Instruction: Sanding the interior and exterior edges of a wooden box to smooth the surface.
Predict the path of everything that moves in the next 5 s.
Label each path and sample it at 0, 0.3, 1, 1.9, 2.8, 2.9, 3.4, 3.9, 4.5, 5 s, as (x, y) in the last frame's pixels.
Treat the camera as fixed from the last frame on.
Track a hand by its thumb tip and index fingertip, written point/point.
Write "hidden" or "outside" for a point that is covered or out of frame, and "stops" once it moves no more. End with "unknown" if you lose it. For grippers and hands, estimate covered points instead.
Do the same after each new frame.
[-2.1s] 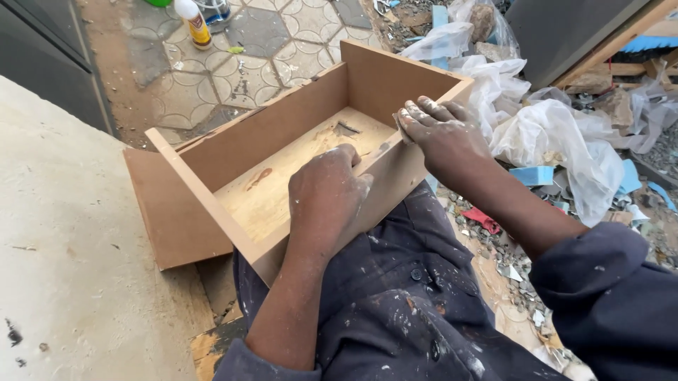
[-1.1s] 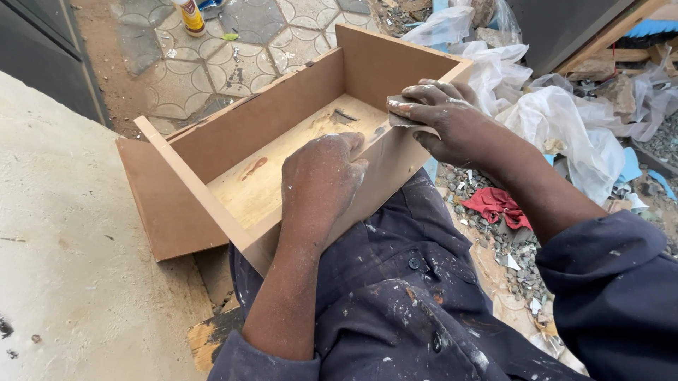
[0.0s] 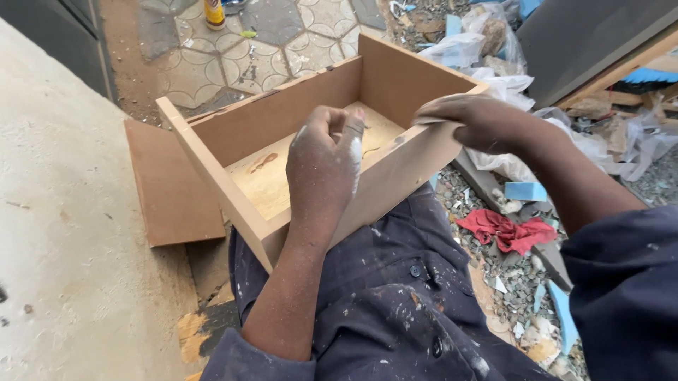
folded sandpaper: (430, 119) (441, 110) (426, 141) (409, 133) (411, 133) (413, 126) (408, 138) stops
left hand: (355, 111)/(347, 124) (366, 129)/(359, 134) (368, 145)/(372, 139) (373, 157)/(370, 147) (369, 159)/(367, 150) (368, 157)/(366, 150) (378, 155)/(365, 157) (375, 156)/(366, 157) (373, 172)/(363, 159) (373, 174)/(364, 165)
right hand: (460, 133)/(416, 119) (445, 139)/(434, 104) (419, 165)/(414, 123) (404, 158)/(397, 141) (408, 144)/(398, 138) (404, 153)/(392, 145) (400, 151)/(395, 153) (407, 164)/(393, 152) (411, 159)/(397, 146) (411, 152)/(402, 148)

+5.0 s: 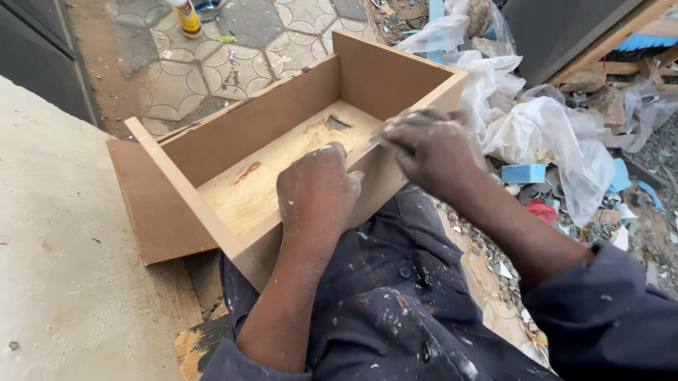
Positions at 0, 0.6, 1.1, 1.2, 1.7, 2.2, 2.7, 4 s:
wooden drawer box: (297, 151) (290, 156) (290, 147) (285, 152) (308, 161) (327, 166) (314, 161) (309, 159)
folded sandpaper: (387, 135) (406, 114) (394, 115) (410, 96) (407, 97) (374, 126) (418, 104) (385, 147)
left hand: (350, 177)/(341, 168) (342, 174)/(334, 167) (315, 230)/(303, 194) (304, 238)/(289, 206) (310, 228)/(294, 205) (293, 182)/(283, 208) (370, 175)/(348, 153) (295, 195)/(287, 179)
right hand: (389, 151)/(380, 147) (409, 122)/(397, 111) (417, 127)/(384, 114) (441, 115)/(400, 97) (431, 126)/(394, 97) (379, 189)/(369, 143) (420, 128)/(402, 107) (386, 161)/(385, 163)

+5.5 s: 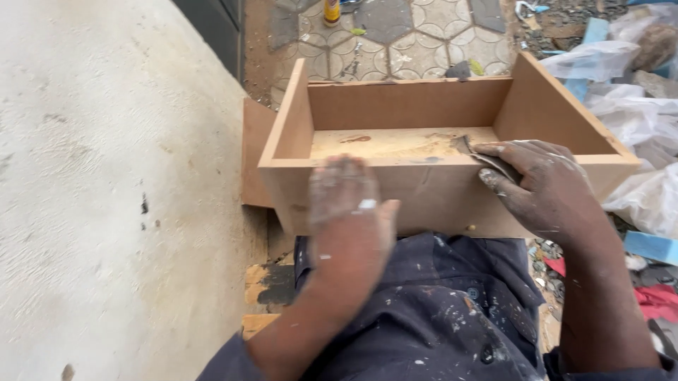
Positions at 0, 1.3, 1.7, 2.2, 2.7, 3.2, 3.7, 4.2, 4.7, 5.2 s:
wooden drawer box: (424, 148) (428, 149) (433, 146) (422, 145) (424, 146) (421, 146) (408, 148) stops
folded sandpaper: (496, 165) (503, 169) (502, 165) (499, 165) (484, 162) (482, 160) (458, 142) (452, 148) (446, 149) (446, 154)
left hand: (393, 202)/(359, 160) (458, 192)/(457, 157) (397, 176)/(390, 165) (440, 174)/(425, 176) (433, 182)/(390, 175) (430, 185)/(390, 169) (428, 184)/(391, 172) (423, 181)/(391, 172) (430, 183)/(391, 175) (419, 186)/(392, 176)
right hand: (491, 179)/(486, 151) (492, 183)/(487, 152) (493, 187)/(494, 144) (481, 187)/(482, 151) (495, 198)/(480, 146) (479, 185)/(490, 153) (472, 166)/(452, 157) (457, 181)/(440, 170) (448, 187)/(437, 174) (455, 187)/(447, 182)

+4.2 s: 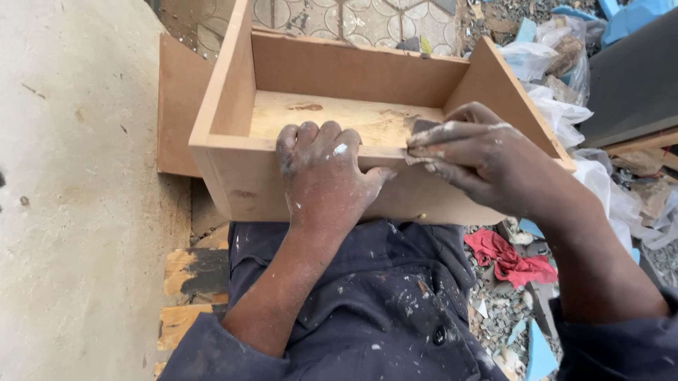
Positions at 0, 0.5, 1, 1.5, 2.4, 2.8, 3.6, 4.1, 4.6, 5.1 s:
wooden drawer box: (371, 127) (370, 125) (372, 128) (372, 129) (379, 130) (385, 125) (377, 123) (381, 123) stops
folded sandpaper: (426, 138) (418, 138) (415, 142) (408, 145) (417, 142) (457, 91) (409, 123) (429, 120) (413, 124) (412, 124)
right hand: (426, 175)/(409, 160) (413, 179)/(404, 163) (419, 180)/(411, 173) (426, 175)/(404, 162) (418, 173)/(406, 161) (465, 122)/(444, 101) (397, 148)/(401, 137) (413, 154)/(419, 143) (399, 153)/(405, 144) (402, 156)/(415, 147)

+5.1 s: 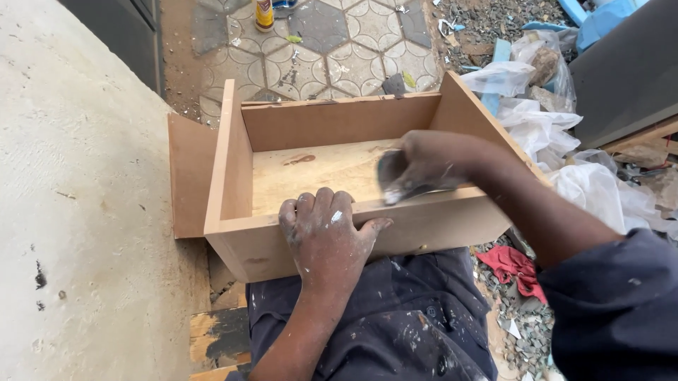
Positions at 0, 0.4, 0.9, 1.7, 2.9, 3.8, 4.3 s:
wooden drawer box: (366, 178) (366, 183) (372, 192) (384, 185) (376, 194) (383, 185) (372, 189)
folded sandpaper: (393, 171) (381, 181) (395, 187) (480, 215) (503, 167) (355, 209) (349, 223)
left hand: (383, 226)/(350, 209) (380, 229)/(353, 208) (387, 235)/(347, 191) (405, 209)/(359, 228) (395, 167)/(375, 189) (390, 151)/(369, 175) (388, 176)/(367, 180)
right hand: (390, 203)/(400, 190) (398, 201)/(408, 199) (401, 210)/(400, 204) (479, 231)/(488, 181) (493, 202)/(502, 170) (363, 235)/(361, 210) (351, 247)/(359, 228)

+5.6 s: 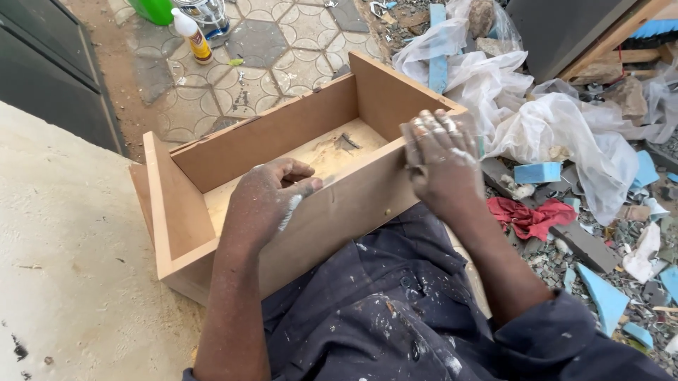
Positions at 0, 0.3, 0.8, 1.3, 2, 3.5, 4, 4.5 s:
folded sandpaper: (450, 143) (370, 176) (323, 195) (399, 159) (389, 150) (409, 149) (342, 198) (363, 184)
left hand: (312, 187)/(308, 175) (298, 177)/(292, 186) (287, 152)/(291, 167) (304, 161)/(306, 178) (307, 168)/(308, 188) (270, 177)/(273, 212) (273, 153)/(292, 188) (322, 180)/(322, 193)
right hand: (400, 177)/(408, 130) (347, 193)/(337, 169) (304, 218)/(288, 195) (380, 186)/(361, 151) (375, 202)/(367, 178) (366, 181)/(370, 136) (330, 229)/(316, 199) (361, 212)/(348, 168)

